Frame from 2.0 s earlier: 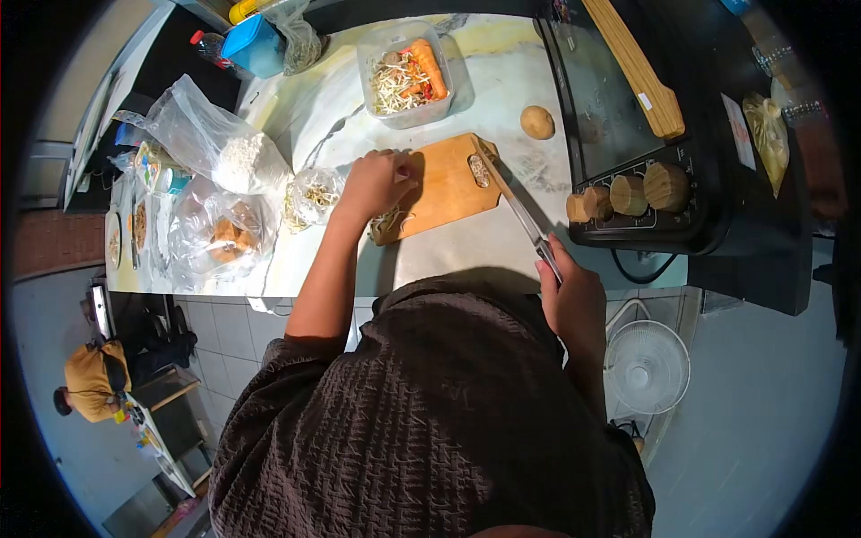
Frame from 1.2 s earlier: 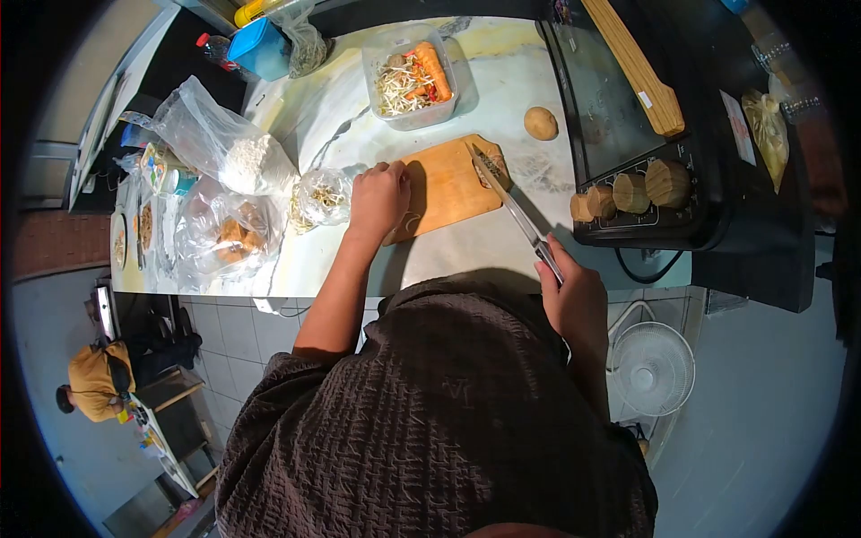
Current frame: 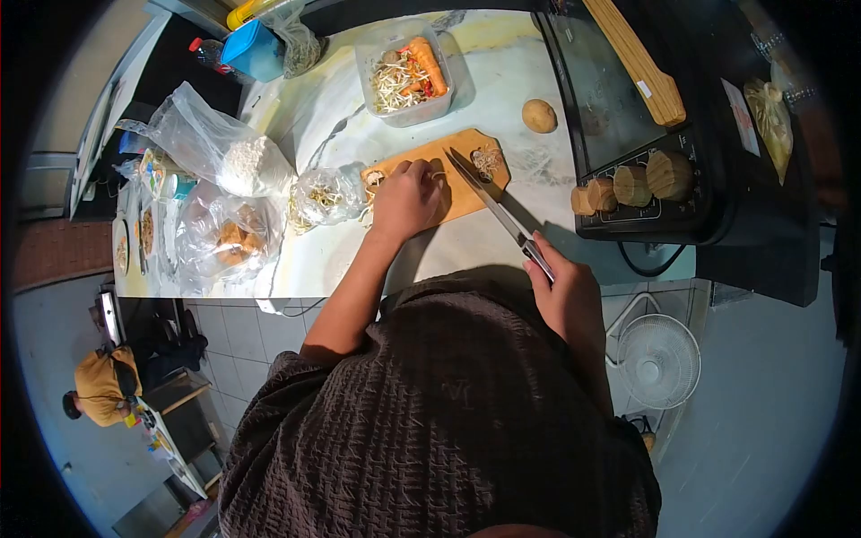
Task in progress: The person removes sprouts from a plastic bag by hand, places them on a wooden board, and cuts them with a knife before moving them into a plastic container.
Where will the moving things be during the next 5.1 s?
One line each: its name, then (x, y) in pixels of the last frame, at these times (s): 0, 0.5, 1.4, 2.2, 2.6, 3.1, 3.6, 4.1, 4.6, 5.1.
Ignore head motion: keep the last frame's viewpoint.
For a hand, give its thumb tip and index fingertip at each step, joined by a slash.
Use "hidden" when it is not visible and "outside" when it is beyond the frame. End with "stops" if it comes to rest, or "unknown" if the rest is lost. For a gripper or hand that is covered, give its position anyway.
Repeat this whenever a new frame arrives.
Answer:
kitchen knife: (502, 213) (494, 218) (489, 214) (514, 209) (509, 209) (507, 212) (499, 218) (496, 219) (532, 211) (514, 210)
single bean sprout: hidden hidden hidden hidden (386, 172) (442, 175) (442, 172) (442, 172) (379, 104) hidden
left hand: (433, 179)/(428, 171) (432, 175)/(428, 170) (424, 165)/(420, 160) (387, 189)/(384, 180) (397, 170)/(393, 167) (440, 174)/(438, 160) (440, 176)/(438, 161) (439, 175)/(436, 165) (391, 101)/(383, 94) (393, 184)/(379, 184)
right hand: (532, 261)/(538, 235) (522, 263)/(529, 235) (520, 266)/(525, 234) (540, 258)/(546, 232) (537, 259)/(542, 232) (537, 261)/(543, 236) (528, 264)/(534, 237) (524, 270)/(530, 239) (551, 262)/(561, 236) (537, 259)/(547, 230)

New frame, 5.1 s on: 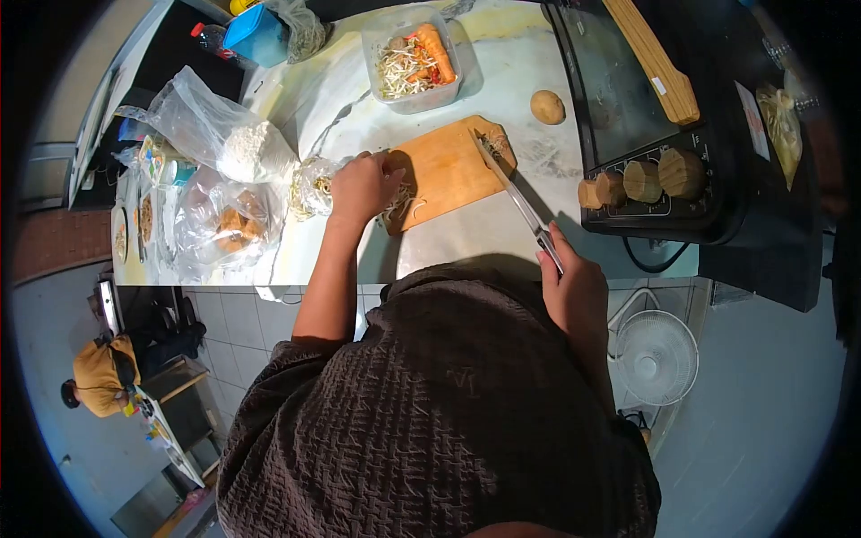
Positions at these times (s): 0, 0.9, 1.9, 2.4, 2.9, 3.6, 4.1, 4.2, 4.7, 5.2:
kitchen knife: (521, 200) (515, 202) (509, 203) (499, 209) (497, 208) (521, 206) (518, 201) (519, 200) (520, 204) (499, 209)
left hand: (398, 171)/(384, 170) (428, 144)/(429, 146) (437, 157)/(430, 160) (438, 162)/(429, 160) (440, 161)/(429, 160) (405, 152)/(394, 147) (407, 147)/(399, 147) (406, 136)/(400, 137) (433, 141)/(428, 146) (439, 154)/(431, 152)
right hand: (543, 251)/(553, 222) (541, 250)/(550, 225) (534, 251)/(542, 227) (525, 256)/(532, 227) (523, 257)/(531, 224) (545, 255)/(555, 228) (545, 253)/(553, 225) (546, 252)/(555, 226) (544, 254)/(555, 227) (528, 258)/(536, 229)

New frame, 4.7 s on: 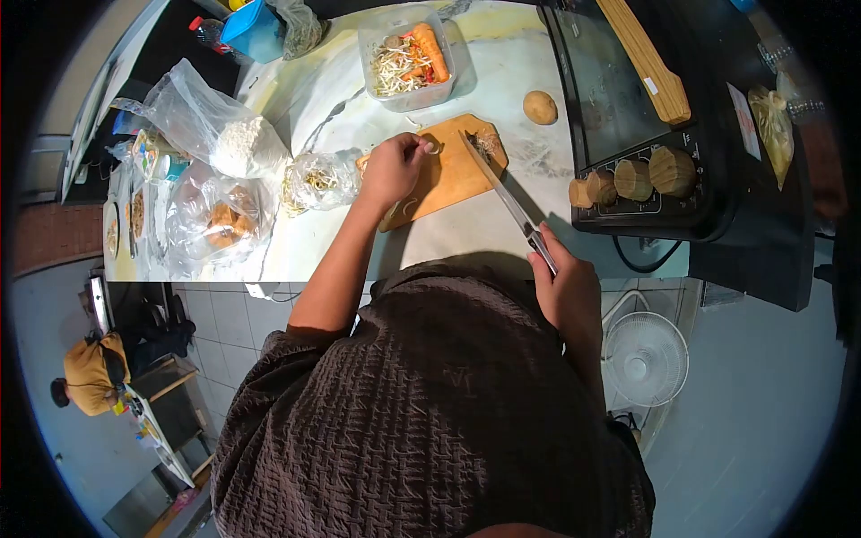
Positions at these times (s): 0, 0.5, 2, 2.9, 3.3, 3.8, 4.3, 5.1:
kitchen knife: (511, 202) (490, 206) (526, 197) (517, 187) (496, 184) (458, 165) (421, 168) (421, 168)
clear plastic bag of bean sprouts: (319, 182) (319, 182) (319, 182) (319, 182) (319, 182) (319, 182) (277, 187) (277, 181)
single bean sprout: (433, 147) (432, 157) (385, 56) hidden hidden hidden hidden hidden
left hand: (426, 139)/(421, 144) (431, 152)/(423, 150) (391, 57)/(386, 55) (415, 109)/(414, 104) (373, 82)/(367, 70) (302, 177)/(284, 178) (298, 197)/(289, 193) (311, 191)/(300, 197)
right hand: (534, 251)/(545, 226) (519, 255)/(527, 227) (549, 254)/(559, 230) (543, 243)/(551, 218) (527, 236)/(533, 209) (495, 208)/(505, 188) (361, 214)/(358, 166) (372, 174)/(384, 170)

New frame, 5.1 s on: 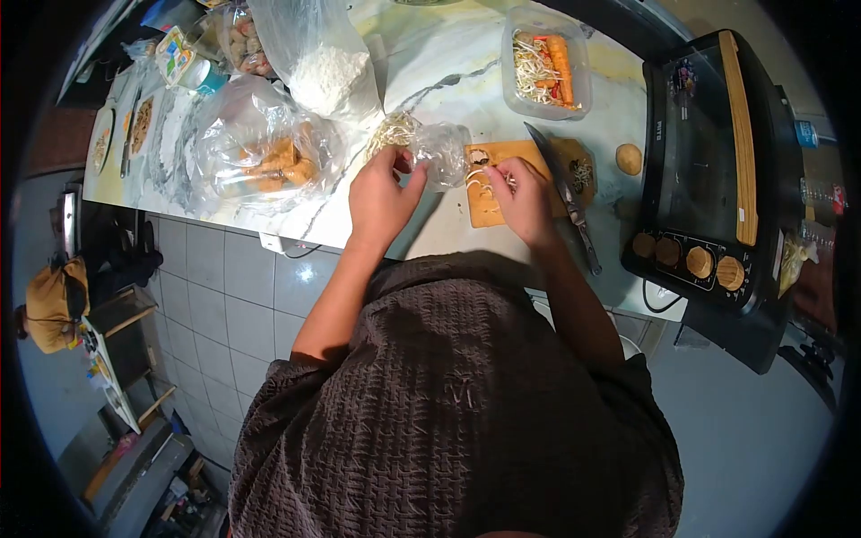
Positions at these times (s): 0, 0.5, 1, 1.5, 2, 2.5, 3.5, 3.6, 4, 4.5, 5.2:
clear plastic bag of bean sprouts: (424, 148) (423, 151) (399, 143) (420, 150) (421, 152) (424, 152) (417, 147) (421, 151) stops
bunch of bean sprouts: (500, 179) (486, 153) (429, 140) hidden hidden hidden hidden hidden hidden hidden hidden
left hand: (425, 164)/(405, 164) (414, 164)/(406, 162) (410, 166)/(403, 168) (412, 165)/(406, 164) (408, 168)/(401, 167) (410, 169)/(404, 169) (408, 167)/(403, 165) (407, 166)/(401, 165) (408, 173)/(403, 170) stops
right hand: (487, 168)/(499, 168) (470, 136)/(484, 142) (426, 141)/(429, 123) (465, 135)/(462, 120) (475, 187)/(480, 176) (518, 195)/(521, 186) (438, 151)/(440, 142) (457, 146)/(458, 135) (485, 180)/(493, 178) (469, 149)/(467, 139) (498, 178)/(501, 178)

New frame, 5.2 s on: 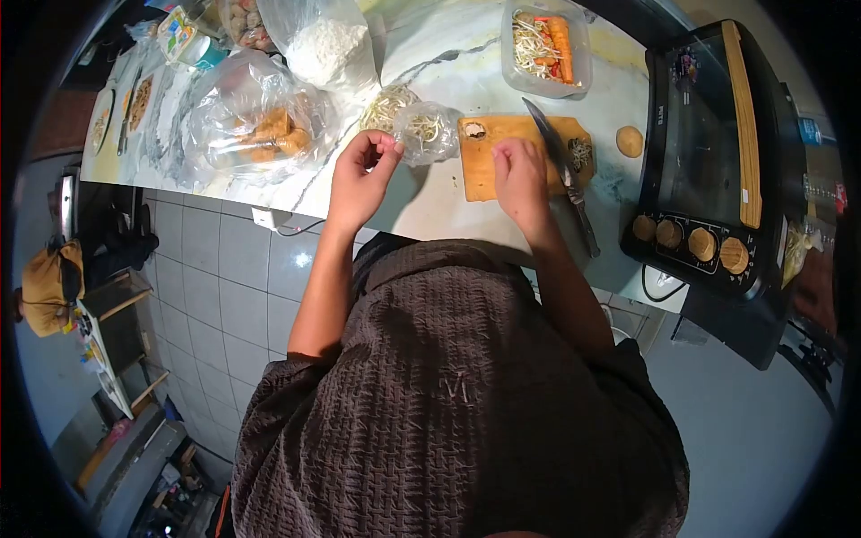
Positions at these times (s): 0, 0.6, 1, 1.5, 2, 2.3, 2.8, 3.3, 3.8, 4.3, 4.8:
kitchen knife: (565, 172) (565, 172) (565, 172) (565, 172) (565, 172) (565, 172) (565, 172) (577, 179) (622, 187) (619, 197) (606, 194)
wooden cutting board: (526, 139) (526, 139) (526, 139) (526, 139) (526, 139) (526, 139) (526, 139) (526, 139) (574, 168) (583, 160) (535, 190)
left hand: (400, 143)/(394, 142) (402, 144)/(397, 143) (402, 150)/(397, 148) (408, 143)/(402, 141) (406, 131)/(400, 129) (401, 135)/(396, 133) (397, 142)/(391, 139) (462, 146)/(447, 115) (524, 198)/(538, 121) (531, 187)/(540, 117) (487, 220)/(511, 155)
right hand: (495, 152)/(498, 152) (491, 150)/(497, 143) (484, 156)/(490, 154) (481, 183)/(486, 182) (552, 144)/(557, 141) (453, 186)/(458, 177) (545, 153)/(550, 149) (574, 206)/(592, 204) (593, 224)/(603, 226) (597, 232)/(605, 235) (591, 227)/(604, 228)

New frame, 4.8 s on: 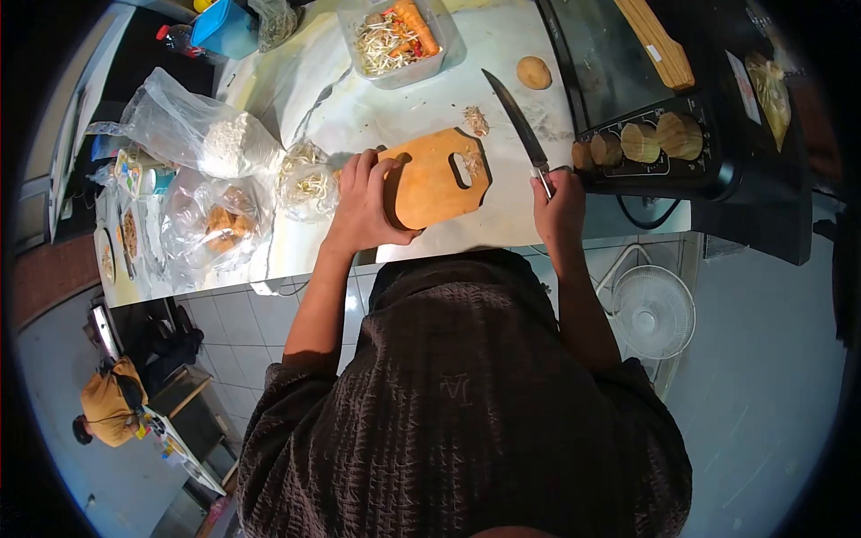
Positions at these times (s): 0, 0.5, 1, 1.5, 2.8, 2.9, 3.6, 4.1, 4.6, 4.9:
wooden cutting board: (420, 180) (412, 184) (395, 193) (395, 193) (395, 193) (395, 193) (395, 193) (401, 190) stops
small pile of sprout trimmings: (475, 121) (471, 117) hidden hidden (406, 184) stops
left hand: (411, 224)/(396, 157) (412, 229)/(392, 156) (379, 219)/(344, 164) (359, 201)/(323, 159) (375, 191)/(355, 155) (374, 191)/(355, 156) (383, 214)/(357, 162) (390, 232)/(366, 162) (391, 231)/(369, 158) (392, 230)/(370, 156)
right hand: (533, 180)/(547, 175) (469, 120)/(468, 95) (474, 116)/(474, 108) (426, 156)/(422, 144) (459, 177)/(461, 148) (459, 174)/(461, 152) (424, 179)/(427, 176) (464, 173)/(462, 166) (464, 168)/(467, 164) (467, 164)/(470, 165)

